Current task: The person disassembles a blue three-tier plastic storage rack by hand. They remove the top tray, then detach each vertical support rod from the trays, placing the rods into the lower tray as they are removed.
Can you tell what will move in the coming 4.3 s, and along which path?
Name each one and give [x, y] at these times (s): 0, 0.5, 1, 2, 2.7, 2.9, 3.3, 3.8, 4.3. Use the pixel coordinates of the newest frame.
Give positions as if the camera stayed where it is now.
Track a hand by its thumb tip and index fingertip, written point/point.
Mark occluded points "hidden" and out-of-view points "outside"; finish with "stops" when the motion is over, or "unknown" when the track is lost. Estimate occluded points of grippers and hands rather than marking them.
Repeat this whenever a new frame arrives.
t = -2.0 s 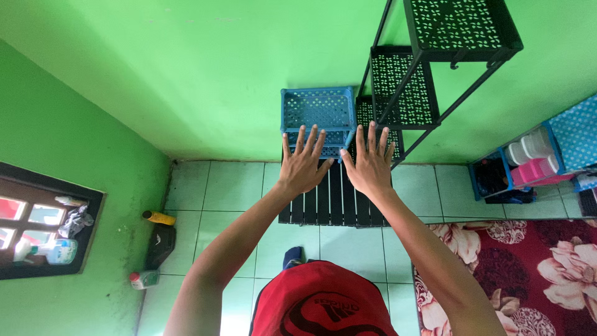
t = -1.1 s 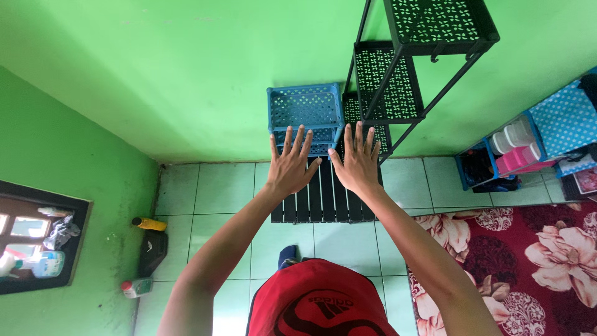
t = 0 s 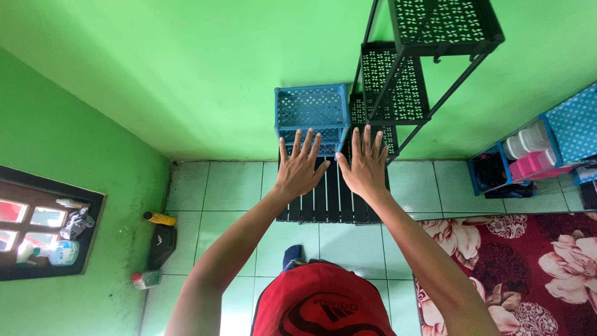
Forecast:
left hand: [328, 164]/[317, 135] [331, 168]/[318, 141] [315, 164]/[304, 136] [321, 157]/[310, 134] [323, 167]/[319, 143] [321, 164]/[317, 140] [323, 168]/[317, 144] [319, 168]/[311, 147] [315, 167]/[309, 147]
right hand: [338, 155]/[357, 130] [339, 157]/[356, 131] [324, 159]/[343, 134] [325, 148]/[341, 124] [324, 163]/[333, 139] [327, 164]/[336, 140] [324, 169]/[333, 146] [321, 171]/[331, 151] [323, 169]/[331, 152]

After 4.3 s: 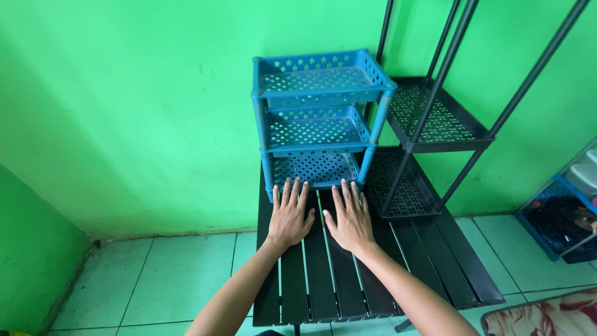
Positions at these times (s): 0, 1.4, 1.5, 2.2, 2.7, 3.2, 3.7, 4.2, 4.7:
blue plastic rack with support rods: [314, 135] [314, 135] [314, 135] [314, 135] [314, 135] [314, 135] [305, 146] stops
left hand: [313, 211]/[303, 181] [283, 253]/[265, 213] [285, 260]/[269, 222] [294, 224]/[283, 194] [291, 218]/[272, 196] [272, 194]/[256, 185] [268, 196]/[261, 187] [265, 196]/[260, 189] [267, 195]/[242, 187]
right hand: [326, 212]/[335, 186] [442, 294]/[447, 286] [434, 288]/[438, 280] [306, 221]/[311, 196] [314, 213]/[319, 187] [331, 199]/[352, 184] [335, 200]/[360, 183] [348, 194]/[351, 189] [347, 197]/[350, 193]

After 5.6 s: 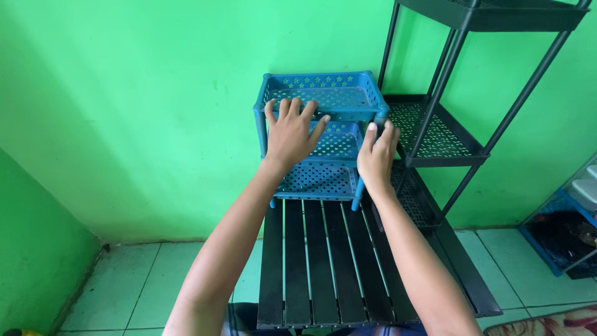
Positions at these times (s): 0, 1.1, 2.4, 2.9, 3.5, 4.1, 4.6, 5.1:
blue plastic rack with support rods: [325, 149] [311, 149] [316, 159] [311, 155] [319, 156] stops
left hand: [327, 118]/[314, 104] [362, 113]/[357, 107] [268, 126]/[265, 126] [263, 125]/[257, 122] [266, 139]/[269, 145] [264, 130]/[250, 111] [261, 126]/[264, 112] [263, 124]/[265, 111]
right hand: [371, 125]/[381, 118] [374, 110]/[371, 115] [375, 119]/[374, 124] [348, 149]/[385, 134] [275, 139]/[282, 133] [272, 125]/[257, 139] [272, 125]/[254, 130] [274, 124]/[255, 133]

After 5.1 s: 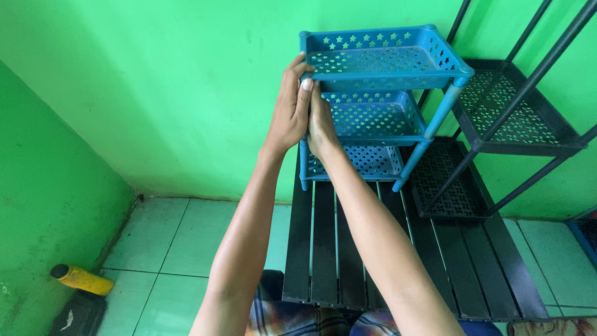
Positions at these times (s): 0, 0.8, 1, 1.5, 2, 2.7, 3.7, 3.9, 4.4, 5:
blue perforated plastic tray: [378, 58] [371, 56] [372, 56] [358, 63] [361, 82] [363, 83] [376, 66] [382, 65] [377, 67] [382, 62]
blue plastic rack with support rods: [366, 125] [349, 124] [353, 126] [346, 130] [348, 148] [354, 156] [369, 145] [367, 147] [367, 148] [362, 146]
left hand: [308, 80]/[312, 64] [296, 72]/[298, 58] [296, 70]/[299, 56] [272, 63]/[273, 57] [273, 55]/[282, 53] [324, 87]/[302, 68] [375, 116]/[369, 84] [382, 108]/[375, 90] [384, 107]/[363, 98] [391, 89]/[363, 81]
right hand: [318, 81]/[293, 91] [375, 113]/[384, 110] [423, 113]/[454, 108] [392, 138]/[397, 135] [431, 156]/[455, 147] [446, 103]/[435, 110] [432, 106]/[435, 110] [433, 104]/[435, 111] [433, 102]/[434, 107] [425, 101]/[426, 124]

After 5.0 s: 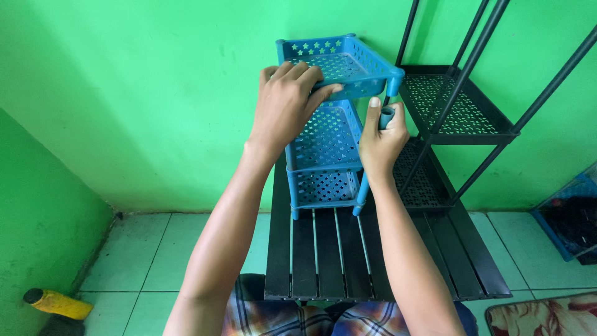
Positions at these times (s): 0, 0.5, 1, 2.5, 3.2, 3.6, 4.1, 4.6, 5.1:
blue perforated plastic tray: [331, 67] [313, 70] [293, 64] [316, 73] stops
blue plastic rack with support rods: [324, 145] [307, 147] [288, 142] [312, 141] [314, 141] [315, 140] [316, 144] [316, 144] [310, 144]
left hand: [339, 89]/[315, 84] [299, 94]/[276, 81] [259, 86]/[242, 72] [266, 85]/[249, 72] [268, 86]/[247, 78] [262, 83]/[245, 77] [262, 84]/[246, 79] [269, 86]/[248, 77] [268, 86]/[248, 76]
right hand: [374, 99]/[378, 120] [402, 116]/[379, 111] [350, 64]/[366, 47] [388, 58]/[383, 58] [389, 57]/[382, 61] [394, 52]/[383, 67] [403, 64]/[388, 69] [402, 72]/[385, 81] [374, 88]/[410, 70]

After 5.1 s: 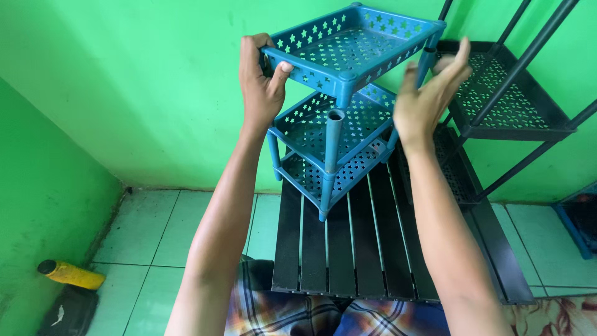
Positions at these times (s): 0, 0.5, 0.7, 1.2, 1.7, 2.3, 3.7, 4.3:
blue perforated plastic tray: [352, 49] [358, 45] [358, 46] [374, 52] [381, 47] [379, 39] [457, 80] [428, 113]
blue plastic rack with support rods: [336, 128] [342, 130] [338, 131] [346, 137] [357, 133] [350, 133] [348, 136] [301, 130]
left hand: [294, 59]/[271, 46] [271, 56]/[259, 33] [278, 72]/[270, 43] [315, 89]/[309, 58] [299, 38]/[293, 25] [311, 9]/[318, 1] [305, 118]/[314, 122] [260, 120]/[268, 125]
right hand: [413, 67]/[461, 47] [387, 63]/[410, 37] [389, 75]/[408, 30] [473, 52]/[433, 27] [470, 42]/[440, 18] [472, 42]/[439, 18] [576, 125]/[535, 75] [526, 160]/[497, 109]

